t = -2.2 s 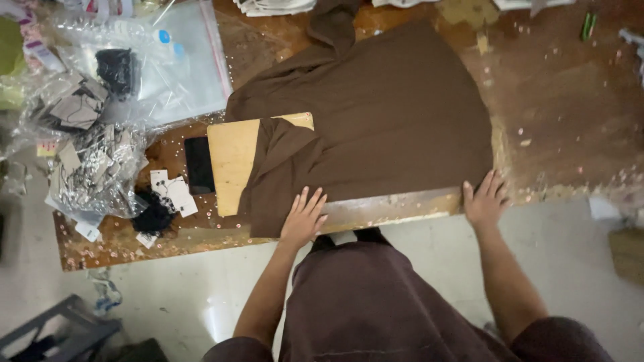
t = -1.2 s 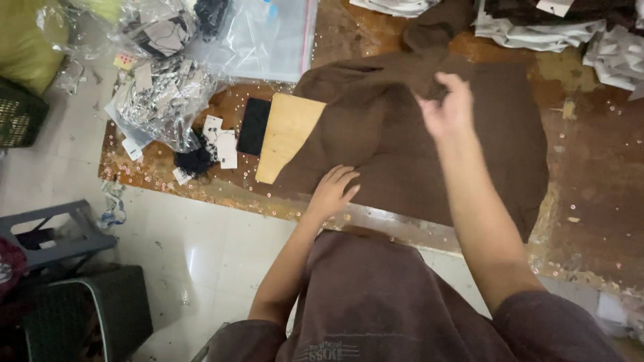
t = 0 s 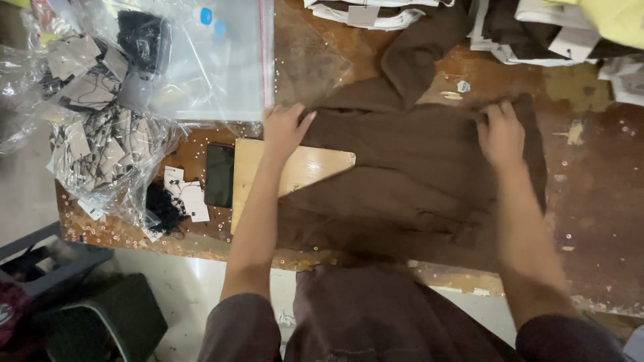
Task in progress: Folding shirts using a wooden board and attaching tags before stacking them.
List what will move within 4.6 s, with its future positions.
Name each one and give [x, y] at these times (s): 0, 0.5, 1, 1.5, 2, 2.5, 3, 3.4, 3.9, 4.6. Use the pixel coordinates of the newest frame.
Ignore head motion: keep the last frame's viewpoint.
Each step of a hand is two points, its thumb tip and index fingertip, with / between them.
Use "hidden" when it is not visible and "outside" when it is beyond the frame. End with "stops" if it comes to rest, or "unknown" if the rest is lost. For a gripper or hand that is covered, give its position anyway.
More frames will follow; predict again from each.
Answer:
brown long-sleeved shirt: [408, 176] [400, 220] [387, 207] [376, 256] [374, 248] [382, 239] [400, 210] [399, 203] [423, 225] [420, 226]
left hand: [312, 119]/[302, 117] [299, 203]/[296, 194] [297, 201]/[295, 192] [333, 231]/[320, 234] [286, 237]/[291, 220] [288, 226]/[282, 211] [414, 244]/[418, 221] [444, 248]/[452, 229] [491, 269]/[505, 253] [488, 258]/[476, 235]
right hand: [482, 125]/[483, 120] [474, 233]/[482, 229] [401, 84]/[407, 89] [368, 351]/[388, 316] [299, 187]/[316, 165] [337, 217]/[345, 200] [432, 175]/[436, 172] [588, 170]/[582, 170] [591, 206]/[601, 198] [536, 231]/[540, 203]

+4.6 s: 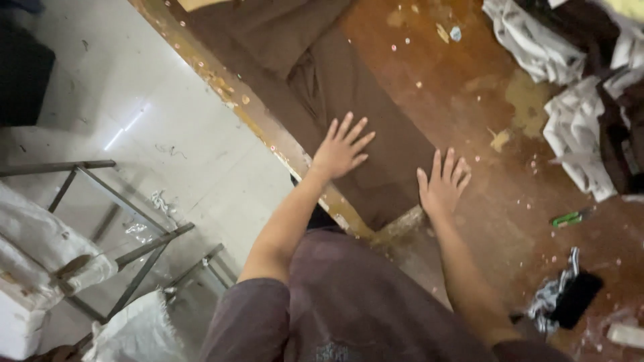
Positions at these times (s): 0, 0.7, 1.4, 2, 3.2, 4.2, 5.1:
brown long-sleeved shirt: [337, 96] [329, 96] [302, 91] [292, 75] outside [252, 23] [240, 11]
wooden folding board: [201, 3] [201, 3] [201, 3] [201, 3] outside [305, 100] [413, 128]
left hand: [368, 160]/[374, 137] [360, 216]/[374, 193] [321, 164]/[323, 178] [334, 192]/[330, 154] outside [232, 93]/[227, 89] [273, 51]/[267, 53]
right hand: [419, 168]/[438, 152] [417, 168]/[424, 158] [382, 158]/[379, 145] [373, 145]/[367, 138] outside [297, 98]/[298, 102] [430, 150]/[436, 145]

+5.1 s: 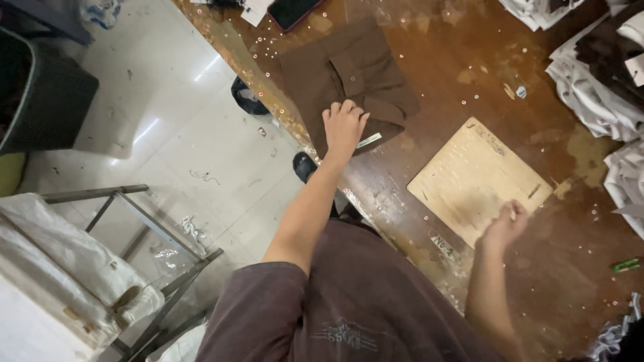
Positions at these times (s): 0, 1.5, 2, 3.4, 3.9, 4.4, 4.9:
brown long-sleeved shirt: [347, 85] [352, 63] [320, 17] [313, 16] [328, 43] [338, 65] [341, 60]
white paper hang tag: hidden hidden outside [308, 81] [389, 168] [381, 168] [405, 142]
left hand: [366, 117]/[359, 118] [327, 131]/[335, 114] outside [307, 76]/[312, 78] [315, 106]/[317, 90] [333, 127]/[340, 120] [334, 124]/[336, 123]
right hand: [508, 210]/[513, 205] [335, 101]/[344, 80] [298, 58]/[308, 40] [325, 87]/[322, 88] [398, 123]/[399, 133] [372, 109]/[381, 101] [449, 116]/[446, 121]

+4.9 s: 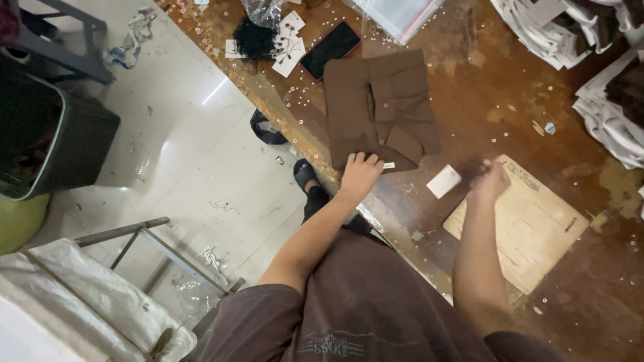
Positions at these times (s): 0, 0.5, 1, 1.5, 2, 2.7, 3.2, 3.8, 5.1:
brown long-sleeved shirt: [382, 111] [382, 108] [381, 111] [381, 114] [381, 114] [381, 114] [381, 114] [383, 107] [386, 95]
white paper hang tag: [444, 182] [415, 203] [409, 198] [396, 196] [382, 194] [381, 196] [375, 194] [374, 173] outside
left hand: [375, 169]/[378, 169] [382, 166]/[380, 167] [379, 161]/[381, 162] [367, 137]/[370, 135] [380, 174]/[388, 161] [379, 177]/[389, 160] [382, 176]/[386, 163] [357, 164]/[360, 150] [366, 126]/[335, 118]
right hand: [489, 158]/[486, 161] [387, 172]/[386, 172] [382, 170]/[380, 169] [397, 188]/[393, 179] [387, 191]/[388, 187] [386, 176]/[386, 173] [388, 174]/[389, 174] [385, 163]/[389, 164] [413, 103]/[429, 107]

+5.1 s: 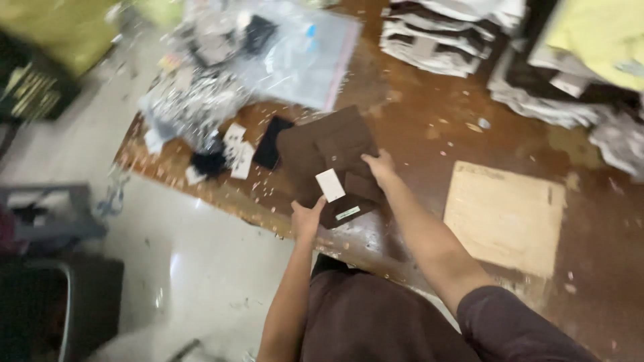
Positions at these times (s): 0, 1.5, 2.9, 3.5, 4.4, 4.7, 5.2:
brown long-sleeved shirt: [332, 163] outside [629, 63] stops
left hand: [325, 199]/[298, 200] outside [477, 304]/[493, 297] outside outside outside outside
right hand: [360, 156]/[377, 151] outside [471, 303]/[491, 299] outside outside outside outside

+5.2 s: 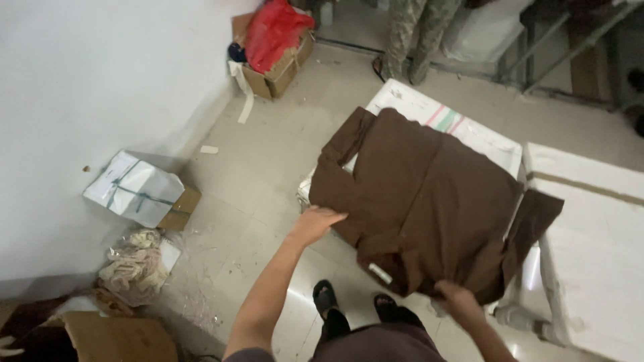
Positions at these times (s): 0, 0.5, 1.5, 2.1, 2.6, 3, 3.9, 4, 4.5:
brown long-sleeved shirt: [423, 201] [323, 287] outside outside outside outside outside outside outside
left hand: [325, 224]/[344, 217] outside outside outside outside outside outside outside outside
right hand: [436, 300]/[436, 290] [397, 341]/[406, 344] outside outside outside outside unknown

